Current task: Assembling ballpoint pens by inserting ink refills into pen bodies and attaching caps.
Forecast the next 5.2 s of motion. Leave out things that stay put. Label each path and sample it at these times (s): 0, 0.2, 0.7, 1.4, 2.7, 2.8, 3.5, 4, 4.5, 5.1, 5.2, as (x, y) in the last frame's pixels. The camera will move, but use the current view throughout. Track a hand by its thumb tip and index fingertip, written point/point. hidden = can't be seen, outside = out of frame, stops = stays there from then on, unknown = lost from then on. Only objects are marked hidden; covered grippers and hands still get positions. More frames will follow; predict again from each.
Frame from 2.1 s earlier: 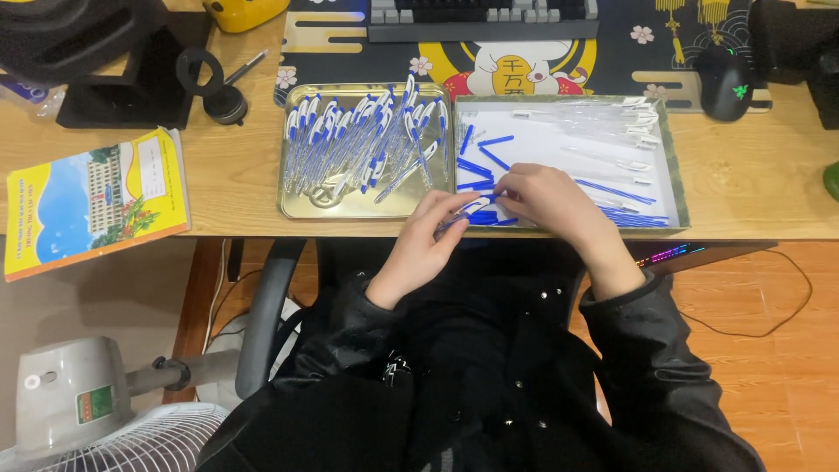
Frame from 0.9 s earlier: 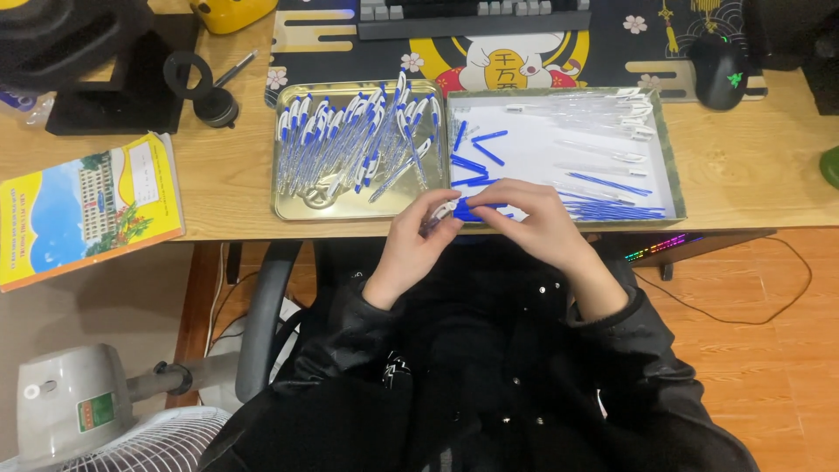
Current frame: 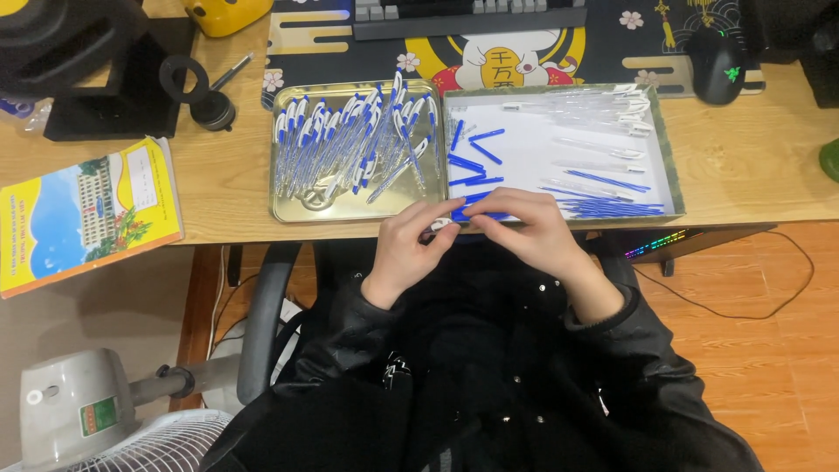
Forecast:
clear pen with white clip: (438, 227) (439, 227) (449, 228) (459, 231) (448, 220) (445, 220) (456, 225) (458, 226) (444, 215) (433, 209) (432, 206)
blue pen cap: (460, 214) (459, 215) (467, 226) (482, 228) (475, 213) (472, 212) (486, 218) (488, 219) (474, 206) (439, 162) (439, 159)
left hand: (461, 225)/(463, 203) (464, 229)/(465, 203) (468, 232)/(464, 199) (465, 236)/(462, 225) (463, 232)/(447, 221) (459, 230)/(442, 220) (470, 236)/(455, 224) (475, 238)/(458, 225) (462, 223)/(447, 215) (442, 219)/(436, 191) (436, 213)/(436, 188)
right hand: (474, 217)/(465, 213) (473, 221)/(462, 218) (474, 227)/(465, 225) (458, 240)/(469, 159) (593, 191)/(602, 112) (617, 185)/(624, 109) (550, 211)/(550, 124) (534, 223)/(536, 134) (577, 182)/(557, 122) (522, 183)/(512, 141) (522, 184)/(512, 141)

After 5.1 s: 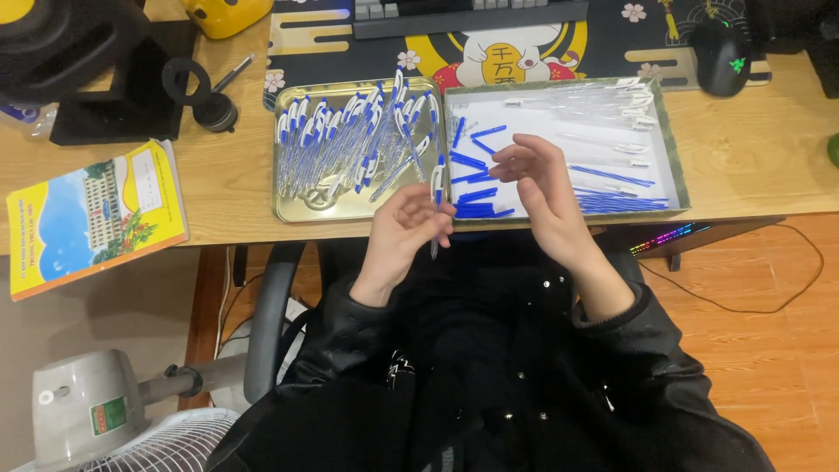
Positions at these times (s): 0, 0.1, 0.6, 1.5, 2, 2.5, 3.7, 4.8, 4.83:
clear pen with white clip: (437, 207) (435, 204) (406, 158) (367, 170) stops
blue pen cap: (442, 160) (442, 157) (413, 129) hidden hidden hidden hidden hidden hidden
clear pen barrel with white clip: hidden hidden hidden (613, 144) (524, 209) (387, 195) (418, 207) (446, 223) (447, 223)
small metal spring: hidden hidden hidden hidden hidden hidden (471, 110) (468, 214) (468, 215)
left hand: (445, 218)/(440, 189) (440, 212)/(440, 187) (411, 177)/(401, 162) (426, 182)/(430, 175) (450, 214)/(466, 194) (404, 198)/(400, 191) (429, 208)/(432, 195) (459, 224)/(447, 227) (459, 224)/(447, 227)
right hand: (526, 180)/(515, 138) (526, 181)/(515, 138) (530, 174)/(520, 132) (589, 151)/(579, 138) (508, 217)/(524, 209) (522, 165)/(518, 158) (479, 116)/(468, 108) (473, 218)/(467, 211) (474, 218)/(468, 210)

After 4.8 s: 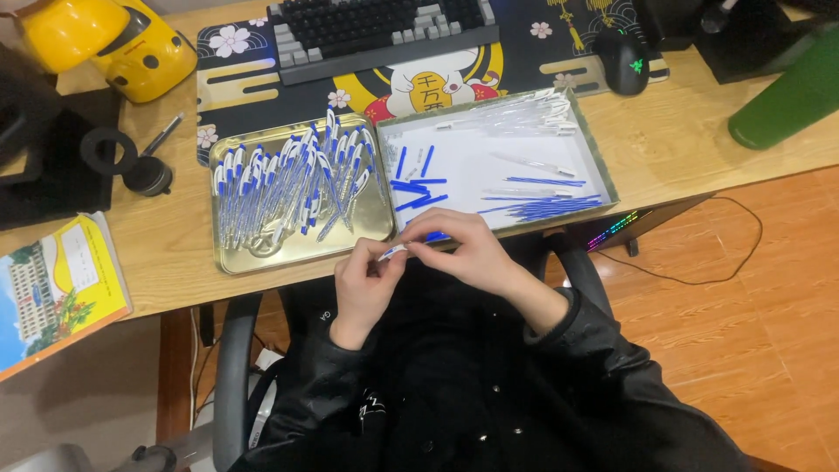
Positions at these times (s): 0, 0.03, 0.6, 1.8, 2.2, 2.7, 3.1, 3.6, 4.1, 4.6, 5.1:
clear pen barrel with white clip: (391, 253) (391, 253) (386, 250) (381, 244) (380, 243) (369, 238) (360, 231) (367, 227) (369, 231) (396, 259) (398, 263)
blue ink refill: hidden hidden hidden hidden hidden hidden (485, 207) (483, 204) (490, 203) (431, 239) (432, 249)
left hand: (402, 252)/(392, 256) (403, 252)/(392, 256) (402, 252)/(386, 253) (395, 243)/(383, 247) (395, 239)/(383, 245) (383, 235)/(375, 243) (367, 228)/(367, 234) (372, 228)/(375, 218) (376, 234)/(376, 221) (411, 256)/(415, 242) (415, 260)/(420, 247)
right hand: (409, 247)/(401, 240) (410, 246)/(402, 240) (407, 238)/(395, 227) (507, 207)/(506, 202) (510, 176)/(509, 165) (519, 173)/(518, 161) (485, 213)/(485, 206) (482, 214)/(482, 203) (480, 210)/(485, 203) (436, 241)/(421, 234) (436, 255)/(425, 249)

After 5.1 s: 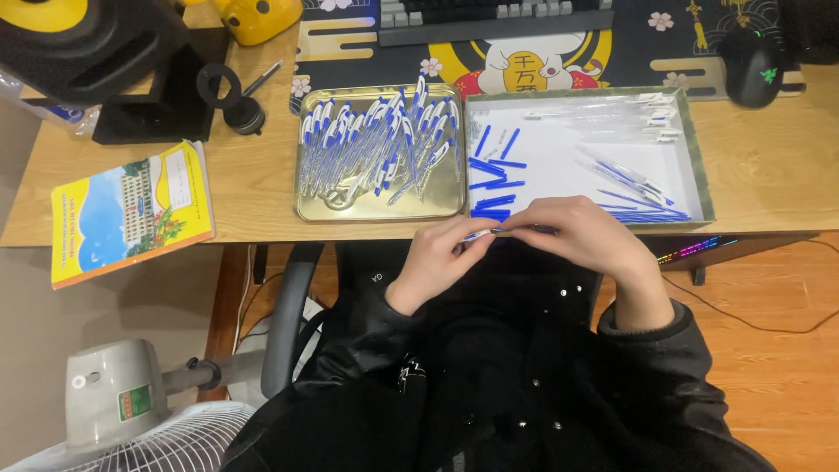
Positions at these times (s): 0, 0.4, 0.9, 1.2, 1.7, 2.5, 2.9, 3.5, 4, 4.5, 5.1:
blue ink refill: (509, 229) (515, 229) (510, 236) (495, 244) hidden hidden hidden hidden hidden hidden hidden
blue pen cap: hidden hidden hidden hidden (512, 162) (512, 162) (512, 162) (506, 163) (493, 211) (489, 218) (494, 222)
left hand: (490, 236)/(498, 225) (496, 239)/(505, 226) (497, 242)/(502, 233) (501, 246)/(507, 237) (491, 239)/(496, 229) (490, 237)/(496, 226) (489, 235)/(495, 221) (485, 232)/(489, 222) (478, 224)/(489, 210) (477, 227)/(491, 213) (483, 230)/(479, 218)
right hand: (512, 236)/(501, 228) (516, 236)/(509, 230) (522, 241)/(508, 233) (506, 234)/(490, 211) (602, 180)/(605, 176) (604, 174)/(606, 172) (609, 174)/(606, 172) (520, 166)/(518, 159) (511, 220)/(498, 215) (502, 223)/(493, 214) (495, 229)/(484, 220)

